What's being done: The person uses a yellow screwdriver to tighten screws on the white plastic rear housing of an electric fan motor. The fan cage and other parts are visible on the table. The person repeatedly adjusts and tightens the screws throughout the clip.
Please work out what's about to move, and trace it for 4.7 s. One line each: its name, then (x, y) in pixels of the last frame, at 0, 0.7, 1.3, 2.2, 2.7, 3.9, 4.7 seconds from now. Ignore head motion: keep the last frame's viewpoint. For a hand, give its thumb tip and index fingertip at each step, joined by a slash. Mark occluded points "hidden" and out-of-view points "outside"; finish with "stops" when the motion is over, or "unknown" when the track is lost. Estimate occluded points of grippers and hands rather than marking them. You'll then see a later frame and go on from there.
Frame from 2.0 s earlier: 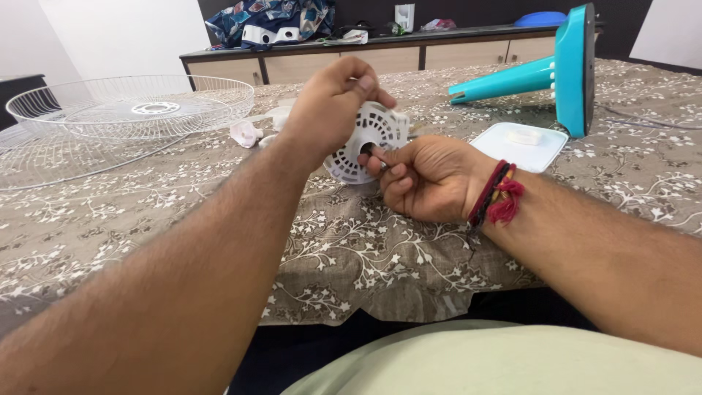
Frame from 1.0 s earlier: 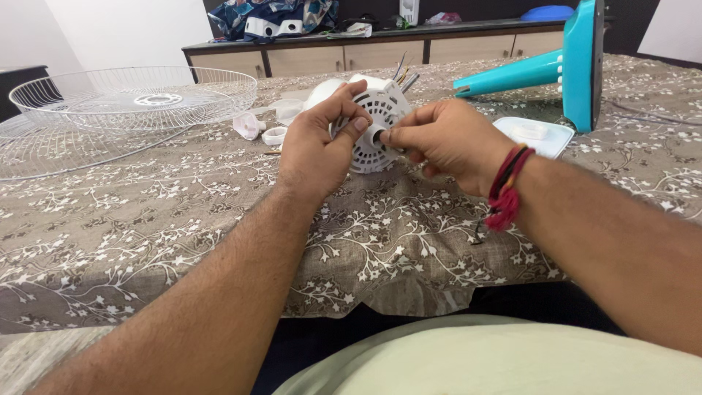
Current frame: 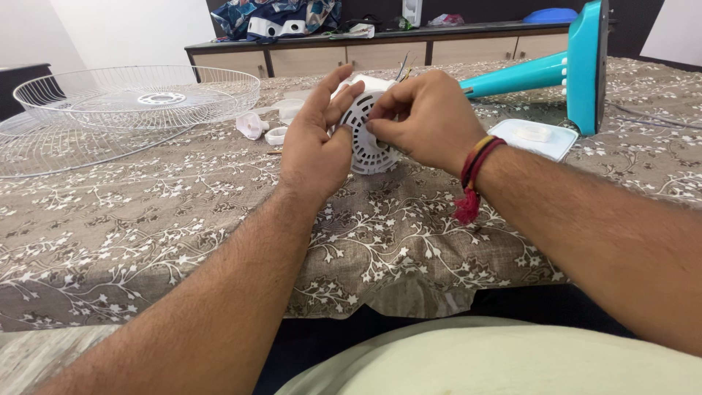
yellow screwdriver: hidden hidden hidden hidden (441, 150) (423, 127) (418, 130)
left hand: (346, 129)/(350, 64) (343, 138)/(354, 79) (344, 140)/(355, 81) (367, 127)/(358, 80) stops
right hand: (375, 129)/(378, 125) (367, 124)/(373, 118) (369, 124)/(377, 119) (369, 121)/(378, 124) (447, 138)/(451, 134) (422, 135)/(425, 132) (416, 140)/(423, 132)

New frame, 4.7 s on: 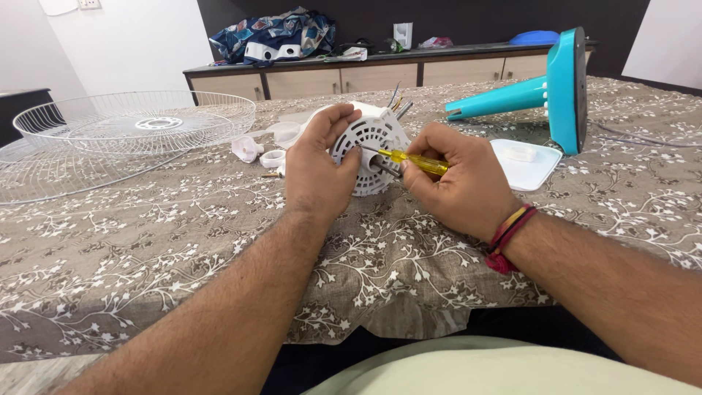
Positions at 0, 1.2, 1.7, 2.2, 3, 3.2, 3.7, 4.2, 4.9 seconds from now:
yellow screwdriver: (409, 160) (402, 154) (401, 154) (402, 150) (386, 157) (390, 164) (384, 158) (395, 157) (401, 158)
right hand: (408, 169)/(414, 161) (395, 156)/(405, 152) (396, 157)/(406, 158) (399, 155)/(410, 153) (398, 156)/(412, 163) (394, 148)/(407, 158) (392, 156)/(403, 171) (392, 163)/(398, 156) (404, 141)/(409, 149)

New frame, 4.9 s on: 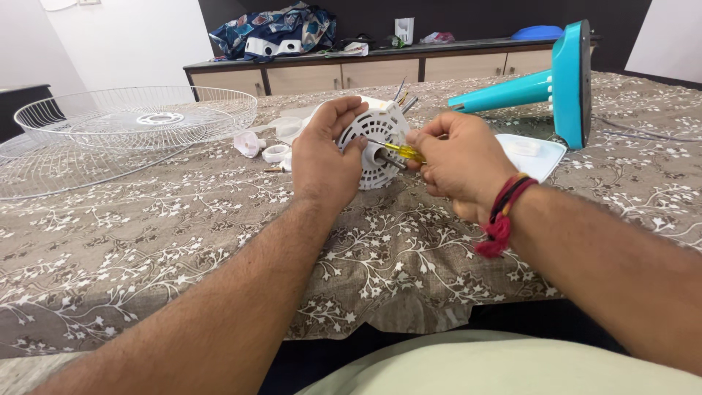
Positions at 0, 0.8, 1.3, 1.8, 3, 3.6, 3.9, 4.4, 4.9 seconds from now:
yellow screwdriver: (405, 151) (393, 152) (407, 145) (390, 150) (393, 147) (402, 150) (402, 154) (404, 149) (404, 149)
right hand: (407, 134)/(412, 142) (400, 143)/(402, 150) (405, 149)/(412, 141) (398, 143)/(398, 154) (399, 151)/(400, 149) (408, 157)/(417, 148) (401, 147)/(407, 160) (409, 156)/(412, 157) (400, 156)/(408, 151)

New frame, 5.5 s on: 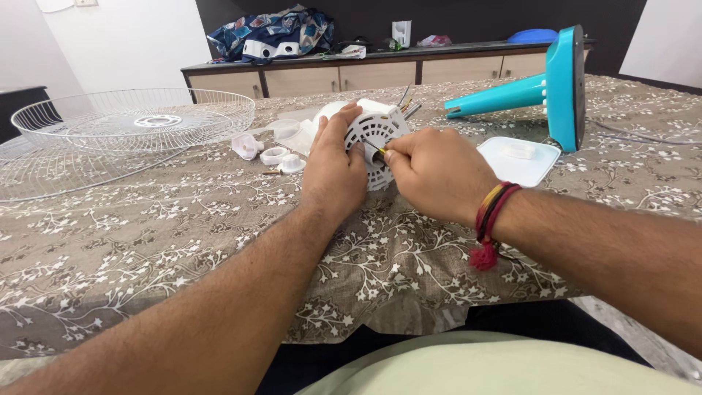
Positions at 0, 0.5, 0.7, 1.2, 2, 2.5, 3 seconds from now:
right hand: (391, 155)/(386, 161) (395, 168)/(406, 160) (393, 166)/(398, 163) (392, 161)/(399, 161) (392, 157)/(402, 158) (402, 153)/(413, 160) (403, 154)/(413, 158)

